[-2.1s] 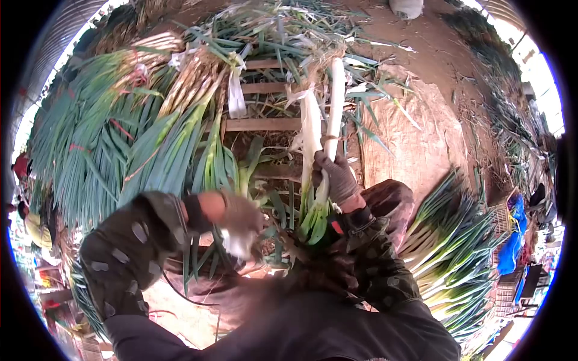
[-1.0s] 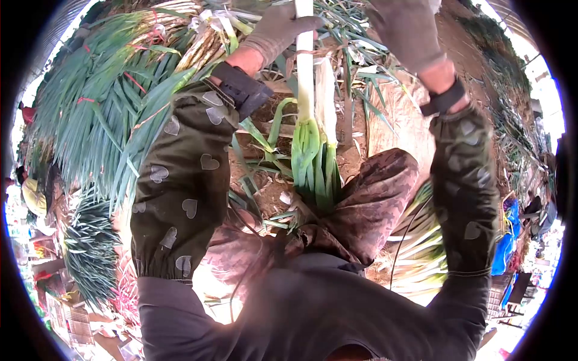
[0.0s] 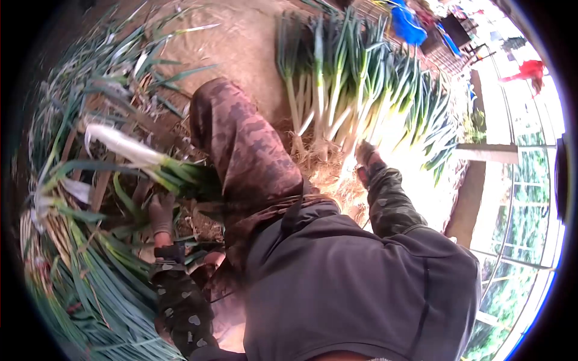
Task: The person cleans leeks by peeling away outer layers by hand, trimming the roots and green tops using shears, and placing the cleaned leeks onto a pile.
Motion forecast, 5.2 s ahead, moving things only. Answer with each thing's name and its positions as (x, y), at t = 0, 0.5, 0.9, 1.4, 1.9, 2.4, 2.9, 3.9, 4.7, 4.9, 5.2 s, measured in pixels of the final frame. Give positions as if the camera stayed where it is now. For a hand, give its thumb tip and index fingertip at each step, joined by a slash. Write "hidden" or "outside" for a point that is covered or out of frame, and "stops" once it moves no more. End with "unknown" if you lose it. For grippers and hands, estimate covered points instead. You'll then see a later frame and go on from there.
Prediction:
long white-stalked leek: (143, 155) (143, 155) (134, 151) (137, 148) (139, 192) (138, 195) (136, 184) (141, 175) (159, 160) (141, 137) (128, 139)
slender white leek: hidden hidden hidden hidden hidden hidden hidden (102, 216) (111, 255) stops
left hand: (169, 196)/(161, 196) (181, 185)/(174, 183) (168, 231)/(162, 226) (224, 346)/(226, 348) (91, 210)/(87, 216) (84, 213)/(81, 213) (82, 202)/(71, 189) (50, 199)/(50, 195) (41, 221)/(38, 219) (90, 204)/(72, 193) (141, 176)/(130, 165)
right hand: (361, 138)/(364, 139) (332, 107)/(335, 108) (151, 149)/(152, 142) (141, 159)/(141, 147) (144, 211)/(135, 197) (147, 216)/(134, 201) (131, 217)/(132, 213) (111, 204)/(108, 201) (109, 179)/(109, 177) (77, 125)/(82, 135) (58, 132)/(64, 139)

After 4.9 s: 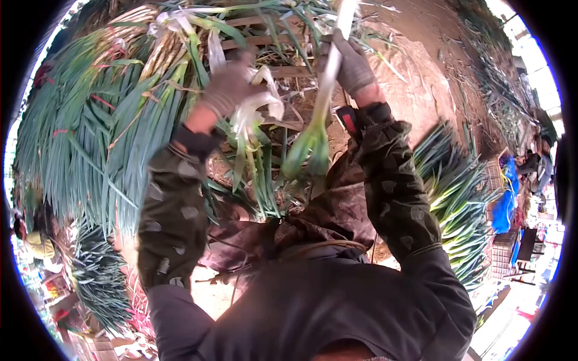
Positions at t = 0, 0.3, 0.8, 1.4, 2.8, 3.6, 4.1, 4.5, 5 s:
long white-stalked leek: (325, 95) (315, 85) (278, 107) (396, 75) hidden hidden hidden hidden hidden
slender white leek: (244, 134) (244, 134) (244, 134) (244, 134) (264, 135) (276, 129) (270, 132) (276, 126) (282, 130)
left hand: (258, 77)/(253, 53) (314, 118)/(312, 101) (268, 124)/(278, 129) (248, 131)/(246, 130) (230, 99)/(219, 104) (227, 70)/(220, 76) (261, 104)/(261, 95) (263, 98)/(259, 96) (261, 85)/(253, 66)
right hand: (332, 36)/(319, 43) (325, 19)/(316, 27) (356, 23)/(362, 8) (484, 91)/(488, 82) (269, 148)/(262, 154) (281, 151)/(279, 161) (285, 149)/(279, 169) (284, 141)/(276, 156) (297, 137)/(284, 161)

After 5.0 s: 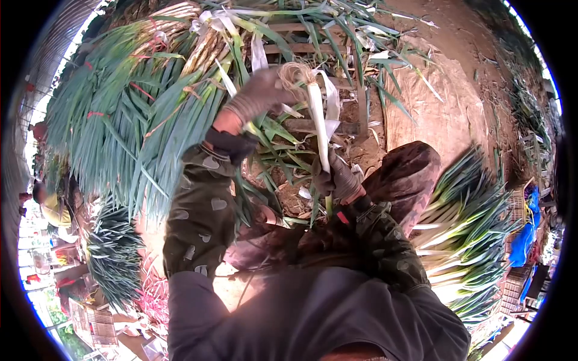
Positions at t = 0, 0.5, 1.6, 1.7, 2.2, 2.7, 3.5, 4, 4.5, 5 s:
slender white leek: (322, 144) (316, 151) (356, 132) (370, 140) hidden hidden hidden hidden hidden hidden
leafy leek with brownish skin: hidden hidden hidden hidden hidden hidden hidden (261, 81) (285, 106) (278, 117)
left hand: (305, 97)/(297, 76) (230, 47)/(232, 41) (346, 151)/(345, 153) (345, 164)/(344, 147) (270, 127)/(242, 104) (290, 114)/(292, 106) (252, 113)/(228, 99) (256, 66)/(248, 54) (293, 149)/(285, 124) (268, 133)/(267, 131)
right hand: (333, 150)/(319, 172) (329, 155)/(316, 169) (393, 115)/(381, 90) (422, 130)/(417, 107) (447, 276)/(452, 276) (454, 235)/(461, 239) (318, 190)/(324, 177) (313, 187)/(316, 182) (300, 226)/(312, 220) (297, 236)/(299, 227)

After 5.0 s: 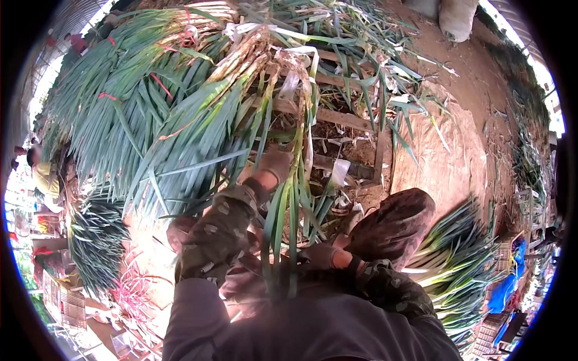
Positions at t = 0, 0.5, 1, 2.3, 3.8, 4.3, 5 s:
metal shears: hidden hidden hidden (222, 331) (311, 181) (295, 180) (317, 214)
leafy leek with brownish skin: (299, 149) (296, 148) (276, 113) (276, 113) (276, 113) (277, 119) (300, 144)
left hand: (286, 163)/(286, 161) (312, 100)/(297, 89) unknown
right hand: (298, 270)/(300, 261) (319, 235)/(321, 231) unknown

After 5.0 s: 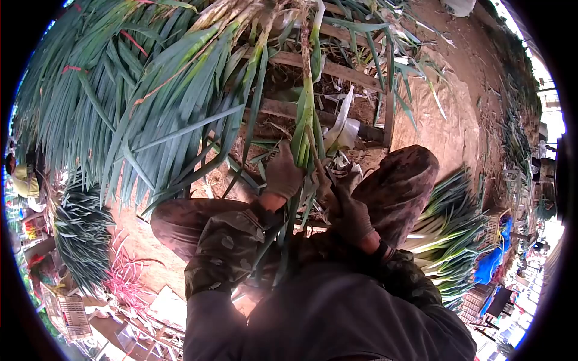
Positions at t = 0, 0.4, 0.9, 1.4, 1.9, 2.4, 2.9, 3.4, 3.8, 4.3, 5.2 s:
metal shears: (325, 180) (326, 169) (328, 146) (320, 109) (312, 66) (343, 88) (302, 122) (311, 154) (308, 161) (297, 110) (287, 50)
leafy leek with brownish skin: (307, 99) (305, 99) (303, 97) (299, 93) (298, 94) (327, 99) (312, 97) stops
leafy leek with loose pale skin: (256, 59) (256, 59) (256, 59) (256, 59) (256, 59) (256, 59) (251, 55) (277, 98) (280, 104) (281, 108) (278, 113)
left hand: (304, 166)/(288, 146) (302, 163)/(287, 143) (298, 163)/(285, 141) (294, 160)/(285, 139) (292, 161)/(288, 144) (317, 171)/(313, 156) (251, 77)/(246, 76) (290, 137)/(280, 124) (289, 135)/(282, 133) (289, 134)/(281, 132) (289, 136)/(272, 131)
right hand: (332, 208)/(336, 188) (332, 191)/(335, 177) (334, 169)/(340, 151) (326, 130)/(333, 112) (316, 87)/(322, 74) (337, 110)/(341, 101) (312, 147)/(314, 127) (322, 182)/(323, 160) (320, 185)/(322, 164) (305, 133)/(309, 113) (291, 68)/(299, 59)

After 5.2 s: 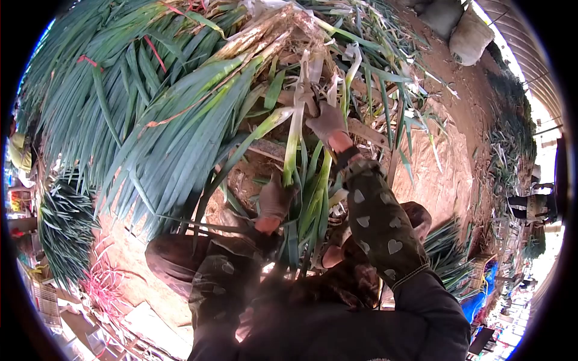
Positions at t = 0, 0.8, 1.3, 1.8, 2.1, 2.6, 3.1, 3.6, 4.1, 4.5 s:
metal shears: (308, 99) (311, 167) (323, 111) (303, 171) (302, 189) (326, 194) (320, 245) (315, 231) (314, 181) (310, 140)
leafy leek with loose pale skin: (290, 162) (287, 162) (302, 163) (335, 178) stops
thick leek with broad green leaves: hidden hidden hidden hidden hidden (270, 141) (305, 165) (301, 166) (298, 159) (295, 161)
bundle of unpeeled leeks: (194, 108) (194, 108) (194, 108) (194, 108) (214, 93) (199, 113) stops
thin orange-brown tie: (173, 117) (173, 117) (173, 117) (187, 89) (190, 81) (252, 132) (268, 169) hidden hidden hidden
left hand: (296, 186)/(280, 178) (281, 183)/(272, 171) (301, 191)/(291, 180) (206, 102)/(197, 94) (202, 102)/(192, 88) (265, 166)/(260, 143) (283, 231)/(282, 216) (285, 226)/(285, 216) (280, 224)/(281, 214) (279, 224)/(279, 214)
right hand: (309, 119)/(317, 110) (313, 195)/(321, 179) (321, 133)/(328, 125) (315, 207)/(317, 181) (308, 229)/(311, 203) (330, 234)/(336, 204) (328, 274)/(336, 250) (322, 262)/(331, 241) (316, 206)/(326, 192) (313, 169)/(322, 158)

